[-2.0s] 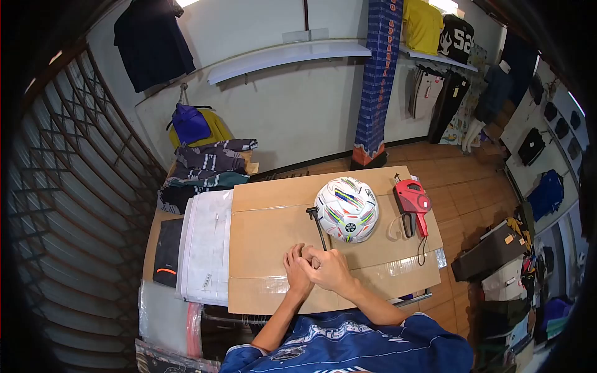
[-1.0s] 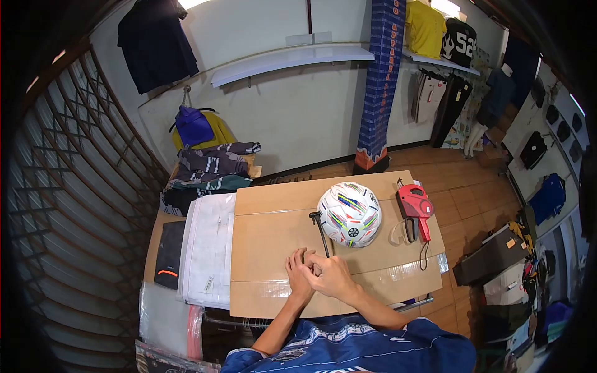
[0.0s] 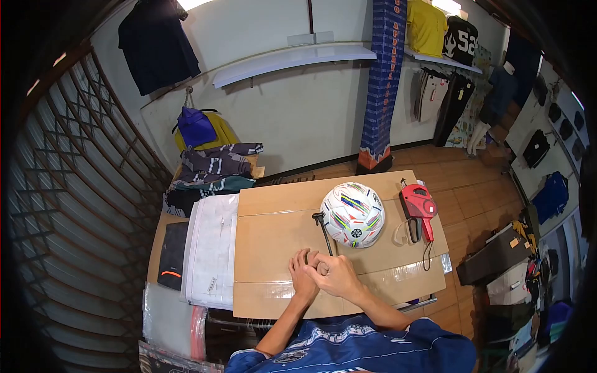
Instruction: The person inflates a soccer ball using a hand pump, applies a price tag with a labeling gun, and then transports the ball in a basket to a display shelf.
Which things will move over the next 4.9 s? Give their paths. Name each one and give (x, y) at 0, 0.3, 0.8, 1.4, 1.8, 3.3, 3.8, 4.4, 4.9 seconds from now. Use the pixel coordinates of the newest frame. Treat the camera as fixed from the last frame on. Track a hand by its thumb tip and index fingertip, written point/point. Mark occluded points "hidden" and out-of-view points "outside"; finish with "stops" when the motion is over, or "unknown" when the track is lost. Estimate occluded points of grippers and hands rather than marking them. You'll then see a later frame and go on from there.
black hand pump with hose: (322, 269) (336, 280) (321, 269) (334, 278) (322, 267) (340, 277) (325, 268) (336, 273) (324, 269)
right hand: (307, 268)/(316, 269) (314, 281)/(325, 278) (307, 268)/(317, 268) (315, 280)/(325, 277) (309, 268)/(318, 268) (316, 280)/(325, 278) (311, 269)/(319, 269) (316, 275)/(324, 274) (310, 269)/(316, 270)

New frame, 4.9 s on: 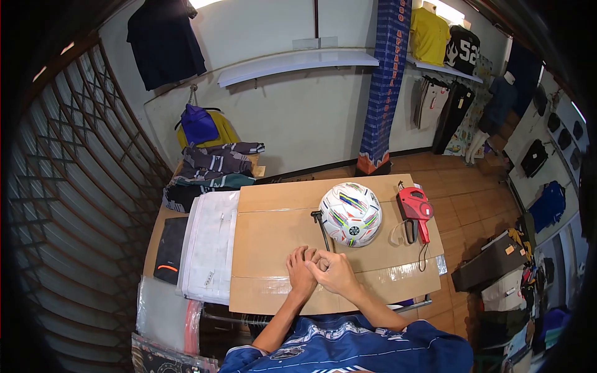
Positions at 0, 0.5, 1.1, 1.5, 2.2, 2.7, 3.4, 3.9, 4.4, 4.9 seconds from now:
black hand pump with hose: (322, 265) (334, 268) (321, 262) (332, 265) (318, 265) (322, 269) (333, 274) (318, 267) (333, 274) (318, 265)
right hand: (308, 262)/(314, 263) (316, 264)/(324, 266) (307, 261)/(314, 263) (313, 261)/(321, 263) (306, 267)/(314, 267) (312, 270)/(322, 269) (329, 281)/(334, 276) (312, 264)/(320, 264) (329, 272)/(338, 270) (310, 263)/(318, 263)

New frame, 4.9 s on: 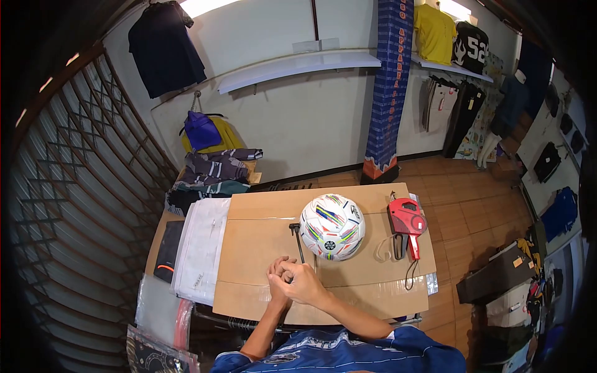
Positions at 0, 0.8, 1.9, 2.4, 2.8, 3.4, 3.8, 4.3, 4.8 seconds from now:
right hand: (273, 277)/(282, 278) (270, 280)/(282, 280) (269, 271)/(278, 272) (273, 278)/(279, 276) (267, 281)/(276, 280) (270, 278)/(280, 278) (264, 282)/(274, 280) (271, 276)/(279, 276) (263, 292)/(274, 289)

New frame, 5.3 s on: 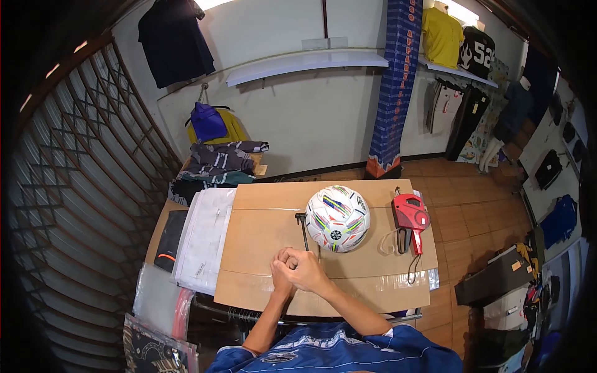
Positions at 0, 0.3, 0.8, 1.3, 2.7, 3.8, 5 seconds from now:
black hand pump with hose: (292, 264) (293, 268) (292, 266) (296, 273) (306, 258) (301, 261) (299, 259)
left hand: (290, 259)/(290, 251) (294, 259)/(287, 251) (300, 259)/(298, 257) (302, 265)/(298, 253) stops
right hand: (276, 263)/(284, 264) (271, 269)/(283, 270) (275, 265)/(285, 265) (274, 274)/(286, 273) (283, 253)/(295, 258) (278, 255)/(289, 262) (279, 253)/(287, 257)

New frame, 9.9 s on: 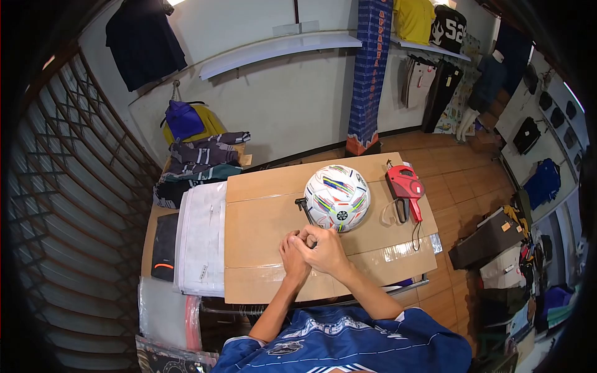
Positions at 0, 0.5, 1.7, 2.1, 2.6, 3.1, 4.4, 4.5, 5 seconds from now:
black hand pump with hose: (311, 242) (314, 250) (319, 250) (310, 247) (322, 249) (308, 244) (306, 247) (311, 248) (312, 245)
right hand: (294, 239)/(303, 241) (292, 251)/(303, 252) (294, 248)/(305, 249) (294, 243)/(303, 247) (294, 248)/(306, 247) (294, 240)/(302, 244) (289, 245)/(299, 247) (289, 250)/(303, 249) (294, 240)/(303, 243)

